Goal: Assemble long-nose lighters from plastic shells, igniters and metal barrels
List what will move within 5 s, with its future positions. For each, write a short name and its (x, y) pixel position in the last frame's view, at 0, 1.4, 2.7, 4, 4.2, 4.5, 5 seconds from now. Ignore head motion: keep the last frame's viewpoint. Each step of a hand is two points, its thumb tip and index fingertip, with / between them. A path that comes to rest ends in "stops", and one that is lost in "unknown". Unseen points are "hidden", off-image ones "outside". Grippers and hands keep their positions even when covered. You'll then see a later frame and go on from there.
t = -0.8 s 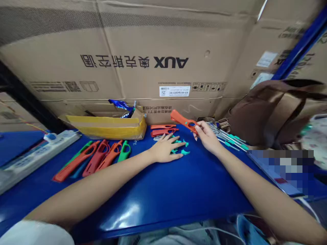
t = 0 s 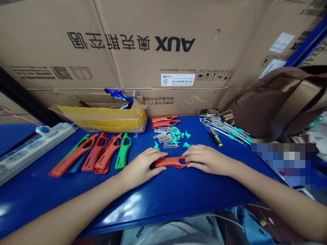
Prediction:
orange lighter shell half: (171, 160) (170, 152) (167, 147) stops
metal barrel with teal collar and wires: hidden hidden hidden hidden hidden (231, 116) (218, 132)
left hand: (166, 168)/(170, 155) (164, 156)/(164, 143) (170, 173)/(174, 152) (166, 170)/(176, 159) (165, 169)/(177, 159) (164, 168)/(176, 157) (163, 168)/(173, 158)
right hand: (188, 164)/(182, 164) (179, 152)/(176, 147) (176, 153)/(168, 139) (223, 121)/(224, 120) (223, 122)/(226, 119) (227, 115)/(227, 115) (194, 131)/(193, 132)

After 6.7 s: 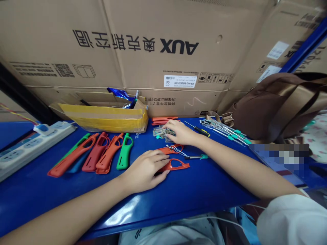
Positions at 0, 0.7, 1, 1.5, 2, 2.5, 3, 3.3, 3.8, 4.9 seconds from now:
metal barrel with teal collar and wires: (199, 157) (191, 145) (191, 153) (186, 162) (182, 157) (182, 157) (185, 160) (185, 158) (185, 160) (180, 158)
left hand: (169, 170)/(173, 163) (165, 164)/(167, 158) (167, 160)/(170, 150) (171, 161)/(175, 155) (166, 157)/(169, 149) (168, 159)/(171, 156) (170, 160)/(171, 152) (166, 156)/(169, 153) (170, 160)/(172, 159) (172, 163)/(174, 156)
right hand: (167, 135)/(164, 133) (185, 146)/(185, 148) (182, 153)/(181, 152) (180, 163)/(174, 164) (180, 159)/(177, 159) (183, 159)/(177, 159) (178, 161)/(175, 162) (179, 158)/(177, 159) (179, 161)/(175, 161) (180, 159)/(175, 157)

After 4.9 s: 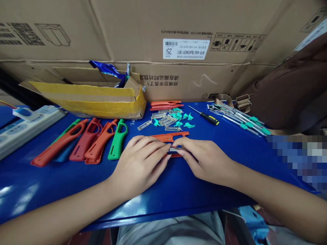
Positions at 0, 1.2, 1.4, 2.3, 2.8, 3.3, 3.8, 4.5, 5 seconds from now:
metal barrel with teal collar and wires: (180, 149) (183, 158) (187, 156) (197, 146) (197, 150) (193, 149) (196, 148) (193, 150) (193, 151)
left hand: (169, 156)/(172, 149) (169, 165)/(174, 161) (169, 166)/(175, 158) (161, 153)/(164, 153) (159, 154)/(165, 150) (159, 153)/(164, 148) (159, 155)/(162, 148) (160, 155)/(162, 154) (160, 156)/(162, 156)
right hand: (180, 152)/(174, 149) (174, 163)/(183, 163) (178, 158)/(188, 161) (188, 150)/(194, 151) (189, 153)/(195, 155) (185, 153)/(189, 153) (186, 154)/(188, 159) (189, 152)/(190, 157) (192, 155)/(185, 157)

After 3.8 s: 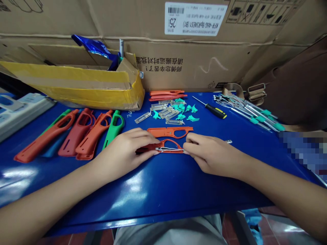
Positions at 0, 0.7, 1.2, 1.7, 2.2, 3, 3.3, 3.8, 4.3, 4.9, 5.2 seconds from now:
orange lighter shell half: (165, 148) (165, 148) (165, 148) (165, 148) (165, 148) (165, 148) (165, 148) (165, 148) (165, 148) (165, 148) (166, 158)
metal barrel with teal collar and wires: (200, 145) (197, 147) (196, 148) (196, 149) (197, 149) (198, 149) (194, 148) (194, 149) (195, 148) (204, 150) (205, 151)
left hand: (158, 152)/(161, 144) (159, 152)/(161, 150) (159, 153)/(161, 153) (162, 155)/(166, 155) (163, 152)/(170, 150) (160, 149)/(168, 148) (161, 150)/(168, 147) (158, 148)/(166, 145) (161, 149)/(167, 146) (165, 152)/(175, 142) (165, 153)/(173, 145)
right hand: (188, 151)/(191, 156) (191, 149)/(192, 154) (195, 152)/(186, 153) (195, 154)/(185, 154) (195, 154)/(186, 154) (190, 151)/(185, 151) (184, 150)/(181, 152) (185, 153)/(183, 155) (181, 155)/(179, 151) (177, 151)/(171, 149) (181, 151)/(170, 153)

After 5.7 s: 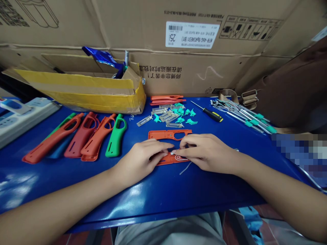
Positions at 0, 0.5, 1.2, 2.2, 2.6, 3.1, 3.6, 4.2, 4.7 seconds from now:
orange lighter shell half: (168, 159) (168, 159) (168, 159) (167, 159) (170, 154) (175, 152) (174, 149) (171, 148) (171, 147)
metal barrel with teal collar and wires: (205, 152) (204, 152) (204, 153) (202, 155) (201, 153) (204, 149) (203, 149) (200, 147) (200, 147)
left hand: (166, 153)/(175, 150) (166, 153)/(176, 149) (166, 152)/(173, 149) (164, 151)/(171, 149) (164, 152)/(171, 145) (165, 160)/(178, 155) (162, 156)/(174, 152) (161, 158)/(170, 155) (165, 156)/(172, 154)
right hand: (186, 153)/(174, 156) (185, 154)/(174, 157) (184, 154)/(172, 157) (183, 156)/(172, 158) (194, 141)/(189, 143) (195, 151)/(197, 155) (185, 156)/(185, 154) (182, 155)/(180, 154) (180, 156)/(187, 158)

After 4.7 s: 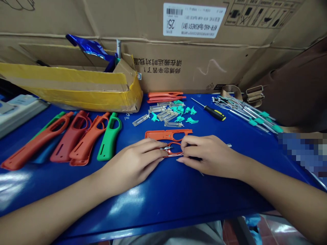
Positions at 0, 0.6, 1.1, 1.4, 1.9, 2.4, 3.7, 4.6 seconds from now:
orange lighter shell half: (170, 150) (165, 153) (165, 154) (172, 155) (172, 152) (169, 153) (164, 158) (167, 155)
teal plastic trigger: hidden hidden hidden hidden (192, 121) (192, 121) (174, 153) (175, 153)
right hand: (180, 159)/(187, 161) (177, 152)/(171, 150) (178, 150)/(173, 154) (179, 151)/(173, 153) (185, 143)/(179, 143) (194, 124)/(196, 124) (183, 155)/(182, 158) (182, 154)/(181, 160)

